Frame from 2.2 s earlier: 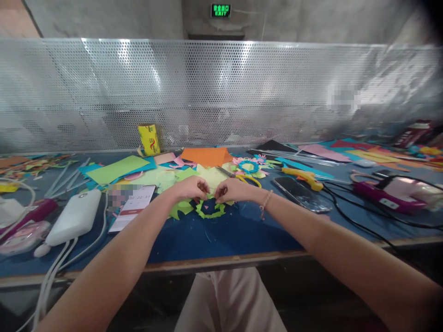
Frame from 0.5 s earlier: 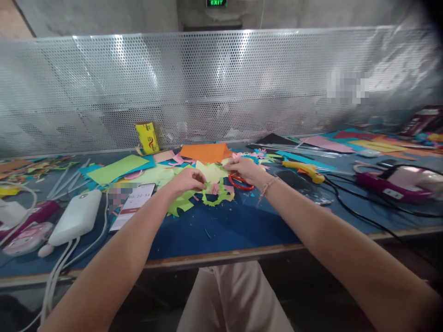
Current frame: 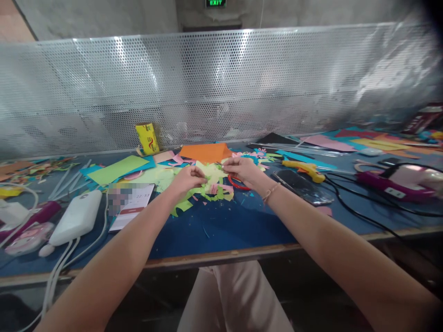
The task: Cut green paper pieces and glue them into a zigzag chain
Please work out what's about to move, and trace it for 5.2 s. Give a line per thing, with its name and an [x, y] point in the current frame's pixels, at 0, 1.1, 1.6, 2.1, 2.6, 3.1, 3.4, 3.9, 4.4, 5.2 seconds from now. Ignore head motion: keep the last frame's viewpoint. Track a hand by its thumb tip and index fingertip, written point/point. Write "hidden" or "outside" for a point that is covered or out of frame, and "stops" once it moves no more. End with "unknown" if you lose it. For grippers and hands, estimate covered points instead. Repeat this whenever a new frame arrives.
green zigzag paper ring: [214, 192] [214, 192] [214, 192] [214, 192] [214, 192] [214, 192] [214, 192] [224, 189] [218, 182] [216, 181]
left hand: [208, 180]/[204, 176] [209, 177]/[207, 172] [211, 175]/[208, 173] [212, 174]/[207, 170] [213, 175]/[206, 171] [211, 174]/[204, 169] [203, 177]/[199, 171] [203, 178]/[200, 172] [205, 175]/[202, 171] [208, 170]/[202, 169]
right hand: [222, 168]/[224, 166] [216, 169]/[218, 168] [217, 169]/[221, 165] [217, 171]/[221, 167] [217, 170]/[222, 168] [217, 167]/[219, 168] [223, 163]/[221, 171] [220, 190]/[224, 193] [218, 181]/[218, 180] [215, 178]/[214, 176]

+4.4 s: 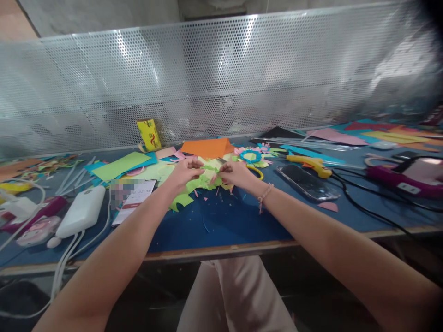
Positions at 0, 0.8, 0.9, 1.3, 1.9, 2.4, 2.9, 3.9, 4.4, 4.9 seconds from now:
left hand: [206, 170]/[202, 166] [208, 165]/[203, 165] [207, 164]/[203, 164] [206, 163]/[203, 163] [211, 165]/[206, 164] [214, 179]/[210, 170] [209, 162]/[207, 167] stops
right hand: [219, 177]/[219, 175] [216, 173]/[215, 171] [215, 173]/[214, 172] [213, 172]/[212, 171] [215, 167]/[218, 171] [219, 167]/[218, 169] [215, 167]/[218, 169] [219, 164]/[222, 165] [217, 163]/[220, 165] [216, 164]/[218, 165]

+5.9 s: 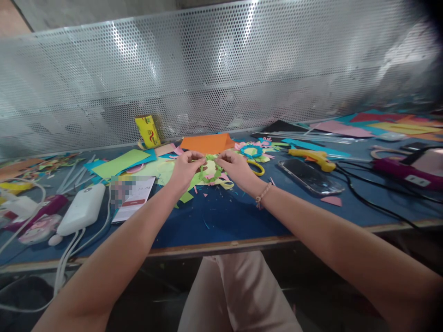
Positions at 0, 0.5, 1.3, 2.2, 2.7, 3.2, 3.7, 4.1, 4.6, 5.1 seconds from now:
green zigzag paper ring: [211, 169] [214, 168] [210, 168] [213, 169] [214, 173] [212, 186] stops
left hand: [207, 158]/[203, 158] [211, 160]/[207, 157] [206, 158]/[203, 155] [210, 159]/[206, 157] [198, 151]/[196, 153] [193, 147]/[190, 152] [211, 163]/[205, 166] [210, 169]/[198, 171] stops
right hand: [215, 160]/[219, 164] [212, 158]/[221, 164] [214, 158]/[218, 162] [222, 160]/[223, 166] [221, 167]/[223, 173] [217, 167]/[225, 173] [216, 159]/[214, 161] [212, 167]/[209, 171] stops

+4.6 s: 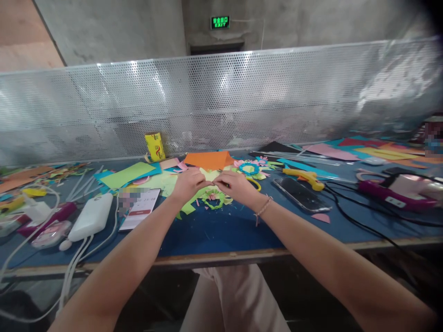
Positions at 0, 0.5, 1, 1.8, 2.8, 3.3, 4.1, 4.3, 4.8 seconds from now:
left hand: [213, 183]/[201, 185] [213, 183]/[201, 187] [215, 185]/[202, 188] [216, 181]/[208, 186] [222, 180]/[219, 175] [220, 176]/[217, 182] [208, 170]/[206, 174] [209, 172]/[207, 172] [195, 171]/[197, 171]
right hand: [216, 182]/[214, 186] [216, 182]/[213, 184] [216, 185]/[214, 188] [218, 181]/[217, 184] [220, 171]/[221, 173] [216, 174]/[216, 176] [217, 176]/[217, 178] [215, 185]/[215, 188] [232, 167]/[234, 169]

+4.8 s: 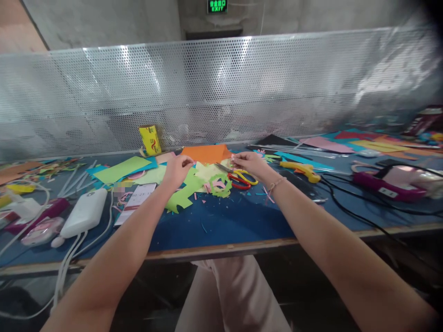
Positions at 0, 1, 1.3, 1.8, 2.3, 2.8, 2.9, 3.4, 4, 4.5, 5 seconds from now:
green zigzag paper ring: [219, 185] [232, 139] [236, 121] [220, 119] [226, 119] [291, 144] [258, 150] [238, 188] [212, 196] [231, 181] [227, 200]
right hand: [230, 159]/[232, 162] [239, 106]/[240, 104] [227, 78]/[227, 73] [227, 59]/[227, 52] [258, 45]/[262, 44] [273, 89]/[270, 94] [267, 93]/[264, 97] [228, 134]/[229, 139] [216, 122]/[215, 125] [253, 176]/[253, 181] [244, 193]/[246, 200]

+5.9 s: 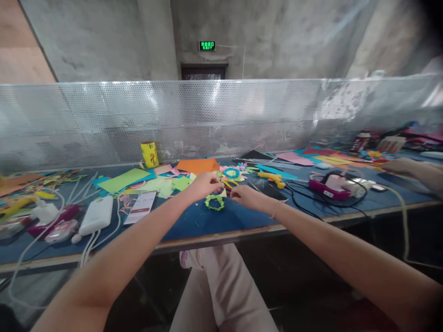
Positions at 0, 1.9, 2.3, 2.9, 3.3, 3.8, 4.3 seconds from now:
green zigzag paper ring: [215, 202] [214, 205] [204, 183] [199, 173] [203, 175] [202, 178] [197, 172]
left hand: [223, 186]/[219, 190] [210, 203]/[204, 203] [204, 180]/[200, 177] [199, 175]/[192, 175] [201, 177]/[199, 176] [200, 174]/[198, 174] [193, 170]/[191, 173]

